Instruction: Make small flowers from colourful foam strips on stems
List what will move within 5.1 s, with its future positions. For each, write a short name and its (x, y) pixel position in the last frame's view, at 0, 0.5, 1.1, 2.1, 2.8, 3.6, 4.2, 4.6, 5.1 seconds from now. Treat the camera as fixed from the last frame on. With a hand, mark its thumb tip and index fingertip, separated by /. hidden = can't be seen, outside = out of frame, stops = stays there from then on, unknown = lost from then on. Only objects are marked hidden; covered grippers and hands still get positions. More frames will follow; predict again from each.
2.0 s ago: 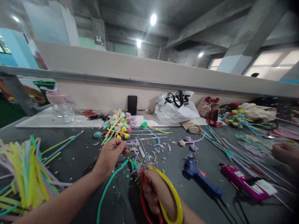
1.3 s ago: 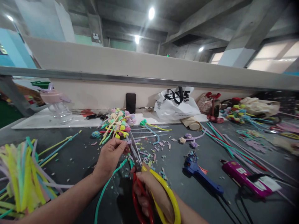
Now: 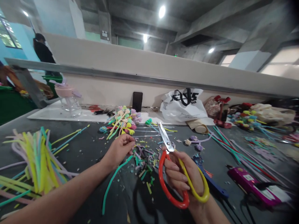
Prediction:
scissors with red and yellow handles: (172, 154) (173, 157) (170, 155) (183, 149) (182, 150) (111, 150) (92, 143) stops
long teal green stem: (112, 179) (112, 179) (112, 179) hidden (117, 175) (110, 183) (112, 181) (116, 173) (144, 159)
left hand: (136, 142)/(135, 141) (134, 139)/(137, 135) (137, 150)/(142, 146) (138, 181)/(149, 179) (123, 168)/(131, 167) (74, 137)/(79, 134) (111, 185)/(115, 182) (110, 179)/(118, 175) (143, 161)/(143, 153)
right hand: (173, 152)/(167, 151) (176, 156)/(165, 155) (176, 157)/(170, 156) (185, 154)/(184, 147) (181, 156)/(179, 144) (111, 160)/(107, 148) (106, 141)/(103, 141) (155, 148)/(148, 147) (163, 146)/(163, 140)

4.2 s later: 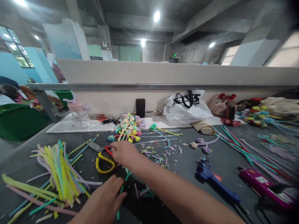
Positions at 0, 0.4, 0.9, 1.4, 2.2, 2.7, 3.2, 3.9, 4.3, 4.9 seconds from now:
long teal green stem: (122, 189) (126, 180) (151, 166) (157, 165) (156, 165) (156, 169) (153, 167) (130, 170) (131, 176) (132, 174)
blue hot glue gun: (209, 175) (209, 175) (209, 175) (209, 175) (209, 175) (209, 175) (209, 175) (209, 175) (210, 177) (196, 165)
left hand: (122, 192)/(125, 190) (121, 187)/(128, 182) (150, 168)/(149, 160) (153, 174)/(153, 164) (155, 173)/(158, 171) (153, 173)/(155, 179) (157, 167)/(154, 167) (141, 151)/(136, 157) (143, 156)/(140, 160) (143, 152)/(140, 159)
right hand: (115, 151)/(112, 150) (161, 155)/(154, 154) (167, 153)/(167, 146) (167, 151)/(164, 153) (165, 151)/(164, 155) (166, 152)/(167, 156) (156, 166)/(154, 166) (198, 165)/(196, 155) (217, 187)/(216, 176) (198, 177)/(185, 171)

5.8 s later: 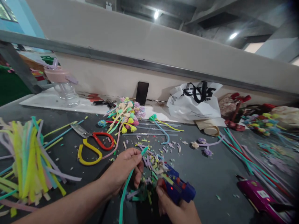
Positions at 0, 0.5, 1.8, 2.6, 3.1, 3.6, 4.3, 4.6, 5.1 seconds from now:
long teal green stem: (127, 182) (126, 182) (125, 180) (122, 174) (122, 174) (122, 172) (124, 175) stops
blue hot glue gun: (176, 184) (175, 184) hidden (204, 178) stops
short lilac strip piece: hidden hidden hidden hidden hidden hidden (150, 153) (146, 158) (149, 156)
left hand: (143, 154)/(142, 161) (143, 154)/(142, 161) (144, 155)/(141, 163) (139, 151)/(134, 158) (139, 152)/(134, 158) (141, 151)/(137, 164) (142, 153)/(139, 160) (142, 153)/(141, 157) (143, 154)/(140, 160)

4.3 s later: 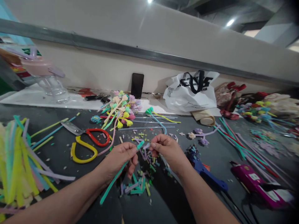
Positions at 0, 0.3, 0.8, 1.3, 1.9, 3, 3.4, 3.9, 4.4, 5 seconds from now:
long teal green stem: (121, 170) (123, 170) (121, 171) (119, 178) (118, 180) (117, 186) (117, 186) (117, 179) (122, 173) (122, 176)
short lilac strip piece: (147, 146) (143, 152) (146, 149) (144, 151) (144, 152) (143, 150) (143, 152) (144, 148) (141, 148) (140, 146)
left hand: (139, 147)/(136, 155) (139, 147)/(138, 151) (139, 148)/(137, 155) (142, 151)/(139, 159) (143, 153)/(140, 160) (141, 153)/(138, 156) (142, 155)/(138, 158) (139, 151)/(136, 156) (139, 151)/(136, 160) (140, 155)/(138, 159)
right hand: (151, 144)/(153, 144) (147, 148)/(148, 150) (151, 145)/(151, 148) (149, 147)/(150, 151) (148, 147)/(149, 151) (147, 146)/(146, 151) (147, 147)/(148, 153) (151, 140)/(147, 142) (149, 152)/(146, 152) (147, 156)/(143, 156)

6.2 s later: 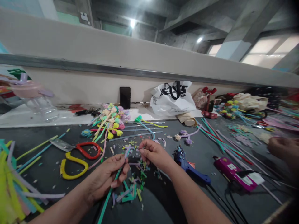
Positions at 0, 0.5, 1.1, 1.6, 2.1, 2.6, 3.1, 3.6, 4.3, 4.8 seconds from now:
long teal green stem: (115, 179) (111, 192) (111, 190) (110, 195) (108, 199) (110, 203) (108, 208) (108, 208) (110, 187) (110, 183)
blue hot glue gun: (185, 165) (185, 165) (185, 165) (186, 169) (196, 181) (158, 199) (156, 194) (155, 194) (187, 167) (183, 173)
short lilac strip piece: (128, 152) (134, 160) (133, 158) (133, 162) (133, 163) (137, 160) (136, 163) (136, 163) (128, 156) (126, 153)
left hand: (127, 159)/(127, 164) (133, 162)/(128, 169) (131, 162)/(126, 168) (131, 166)/(127, 170) (130, 166)/(127, 172) (131, 169)/(130, 174) (131, 171)/(131, 174) (131, 171)/(131, 175) (127, 160)/(124, 167) (126, 158)/(123, 165)
right hand: (141, 151)/(140, 149) (143, 148)/(144, 147) (143, 149)/(140, 152) (197, 177)/(190, 159) (184, 191)/(178, 177) (154, 205)/(155, 199) (151, 201)/(153, 200) (151, 201)/(153, 200) (186, 175)/(189, 170) (148, 167)/(142, 166)

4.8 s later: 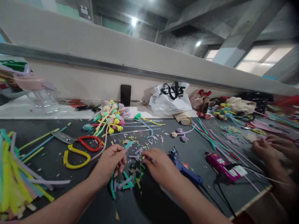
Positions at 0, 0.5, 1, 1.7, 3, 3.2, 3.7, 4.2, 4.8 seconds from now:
long teal green stem: (114, 171) (115, 179) (113, 184) (112, 186) (112, 187) (112, 187) (113, 188) (111, 176) (110, 176)
short lilac strip piece: (128, 146) (134, 150) (136, 154) (136, 157) (136, 156) (135, 156) (136, 158) (136, 152) (136, 158)
short lilac strip piece: hidden hidden (138, 149) (138, 149) (138, 149) (138, 149) (138, 150) (137, 149) (137, 156)
left hand: (129, 149)/(125, 156) (131, 152)/(129, 156) (132, 158)/(132, 159) (133, 159)/(134, 162) (132, 157)/(131, 163) (133, 157)/(131, 163) (133, 159)/(132, 165) (131, 152)/(128, 159) (133, 153)/(133, 159)
right hand: (148, 159)/(143, 157) (141, 153)/(137, 155) (145, 149)/(144, 152) (143, 153)/(139, 157) (140, 154)/(137, 154) (140, 154)/(136, 155) (138, 154)/(138, 157) (145, 148)/(139, 144) (142, 154)/(137, 155)

